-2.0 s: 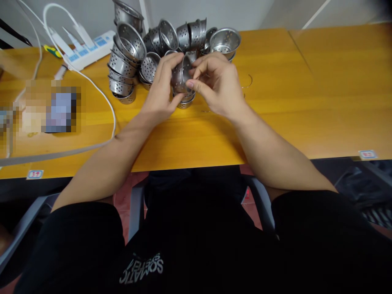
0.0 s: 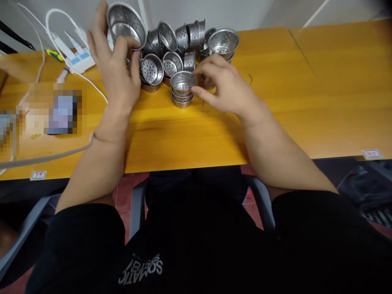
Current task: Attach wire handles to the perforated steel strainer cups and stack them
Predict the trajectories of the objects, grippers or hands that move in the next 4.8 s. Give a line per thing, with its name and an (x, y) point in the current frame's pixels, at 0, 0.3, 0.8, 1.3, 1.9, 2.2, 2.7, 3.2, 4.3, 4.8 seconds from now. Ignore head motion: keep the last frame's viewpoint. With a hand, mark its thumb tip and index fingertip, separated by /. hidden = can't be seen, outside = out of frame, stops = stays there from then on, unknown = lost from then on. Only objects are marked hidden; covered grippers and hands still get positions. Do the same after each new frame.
perforated steel strainer cup: (127, 27) (176, 63) (179, 75) (179, 76) (178, 73) (183, 76) stops
perforated steel strainer cup: (151, 69) (151, 69) (151, 69) (151, 69) (151, 69) (151, 69) (153, 70) hidden hidden (182, 77)
left hand: (163, 86)/(161, 54) (178, 109)/(168, 46) (183, 103)/(180, 56) (184, 98)/(185, 55) (182, 91)/(171, 50) (181, 92)/(183, 74) (167, 81)/(157, 57) unknown
right hand: (187, 91)/(186, 82) (186, 90)/(181, 68) (183, 100)/(188, 96) (188, 90)/(191, 92) (198, 76)/(207, 77) (204, 103)/(207, 99) (199, 98)/(201, 96) (191, 102)/(196, 96) (180, 89)/(185, 86) (188, 83)/(188, 73)

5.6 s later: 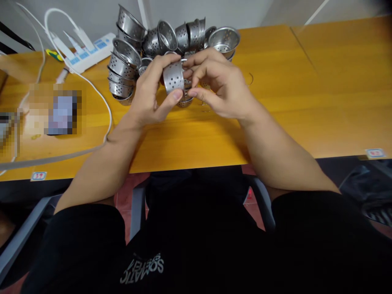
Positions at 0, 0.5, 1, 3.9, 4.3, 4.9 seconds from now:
perforated steel strainer cup: (175, 78) (164, 54) (181, 59) hidden (254, 37) (254, 37)
stack of steel strainer cups: (186, 100) (186, 100) (186, 100) hidden (239, 65) (239, 65)
perforated steel strainer cup: hidden hidden hidden (172, 70) (174, 68) (180, 92)
left hand: (177, 104)/(180, 60) (169, 87)/(141, 36) (176, 80)/(167, 41) (177, 95)/(177, 84) (174, 84)/(175, 82) (188, 107)/(183, 74)
right hand: (187, 96)/(192, 94) (203, 85)/(211, 85) (201, 82)/(191, 69) unknown

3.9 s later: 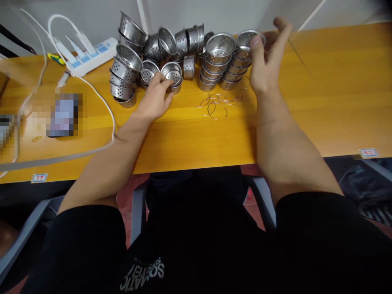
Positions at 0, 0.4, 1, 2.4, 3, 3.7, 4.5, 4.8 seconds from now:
perforated steel strainer cup: (171, 73) (175, 71) (181, 94) (181, 95) (184, 100) (189, 108) stops
perforated steel strainer cup: (175, 87) (175, 87) (175, 87) (175, 87) (175, 87) (173, 83) (182, 75) (181, 85)
left hand: (177, 98)/(177, 87) (174, 86)/(175, 84) (188, 109)/(183, 77) (185, 112)/(186, 81) (186, 113)/(187, 87) (182, 93)/(177, 85) (181, 96)/(180, 87) (185, 105)/(180, 63)

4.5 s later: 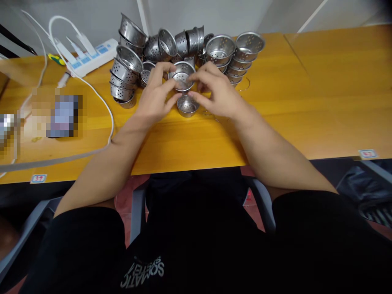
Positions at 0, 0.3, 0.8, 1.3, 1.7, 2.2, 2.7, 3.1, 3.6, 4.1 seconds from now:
perforated steel strainer cup: (182, 77) (181, 86) (181, 90) (179, 92) (181, 95) (184, 91) (187, 97) (183, 95) stops
left hand: (181, 97)/(180, 88) (185, 106)/(180, 64) (185, 108)/(185, 74) (183, 109)/(182, 81) (183, 112)/(183, 86) (187, 107)/(180, 80) (189, 111)/(185, 88) (188, 108)/(183, 85) (189, 111)/(181, 83) (188, 112)/(181, 87)
right hand: (184, 94)/(180, 81) (184, 107)/(179, 95) (181, 98)/(185, 88) (186, 108)/(182, 104) (188, 111)/(190, 109) (200, 104)/(210, 99) (211, 109)/(214, 105) (190, 104)/(185, 99) (185, 82)/(173, 76) (163, 66)/(162, 70)

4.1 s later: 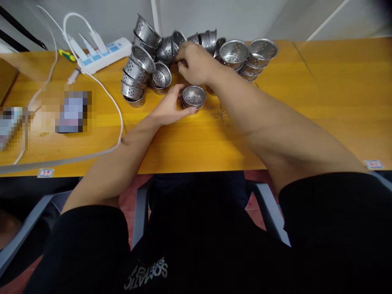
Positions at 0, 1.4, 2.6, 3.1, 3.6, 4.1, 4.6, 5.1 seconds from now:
perforated steel strainer cup: (194, 97) (201, 102) stops
perforated steel strainer cup: (178, 43) (188, 83) (194, 86) (198, 89) (202, 90) stops
perforated steel strainer cup: (142, 60) (142, 60) (142, 60) (142, 60) (142, 60) (149, 58) (167, 55) (181, 67)
left hand: (196, 113)/(190, 88) (194, 101)/(189, 65) (197, 102)/(191, 68) (200, 102)/(194, 74) (171, 80)/(166, 55) (158, 67)/(138, 40) (172, 77)/(151, 29) (187, 92)/(170, 38)
right hand: (174, 67)/(172, 70) (188, 100)/(184, 100) (214, 113)/(223, 111) (202, 98)/(198, 89) (196, 98)/(195, 90) (195, 100)/(198, 90) (195, 94)/(195, 83) (194, 91)/(187, 72)

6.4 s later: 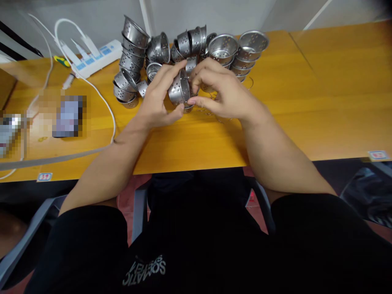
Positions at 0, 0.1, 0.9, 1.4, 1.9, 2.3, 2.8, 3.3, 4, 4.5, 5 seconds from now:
perforated steel strainer cup: (179, 87) (179, 87) (180, 88) (169, 71) (183, 80) stops
small steel strainer cup: (143, 88) (143, 88) (143, 88) (143, 88) (143, 88) (143, 88) (146, 90) (148, 91) (154, 101) (158, 109) (155, 93)
left hand: (183, 118)/(186, 62) (184, 114)/(188, 61) (185, 113)/(192, 64) (182, 86)/(162, 37) (185, 94)/(177, 66) (183, 93)/(177, 61) (174, 96)/(174, 60) (155, 98)/(150, 94) (162, 79)/(162, 71) (170, 90)/(168, 75) (149, 63)/(149, 87)
right hand: (185, 106)/(191, 101) (184, 106)/(190, 100) (190, 104)/(195, 97) (203, 104)/(212, 95) (192, 91)/(194, 75) (183, 89)/(188, 86) (180, 94)/(183, 85) (180, 103)/(178, 83) (179, 101)/(177, 75) (178, 101)/(176, 73) (180, 99)/(178, 60)

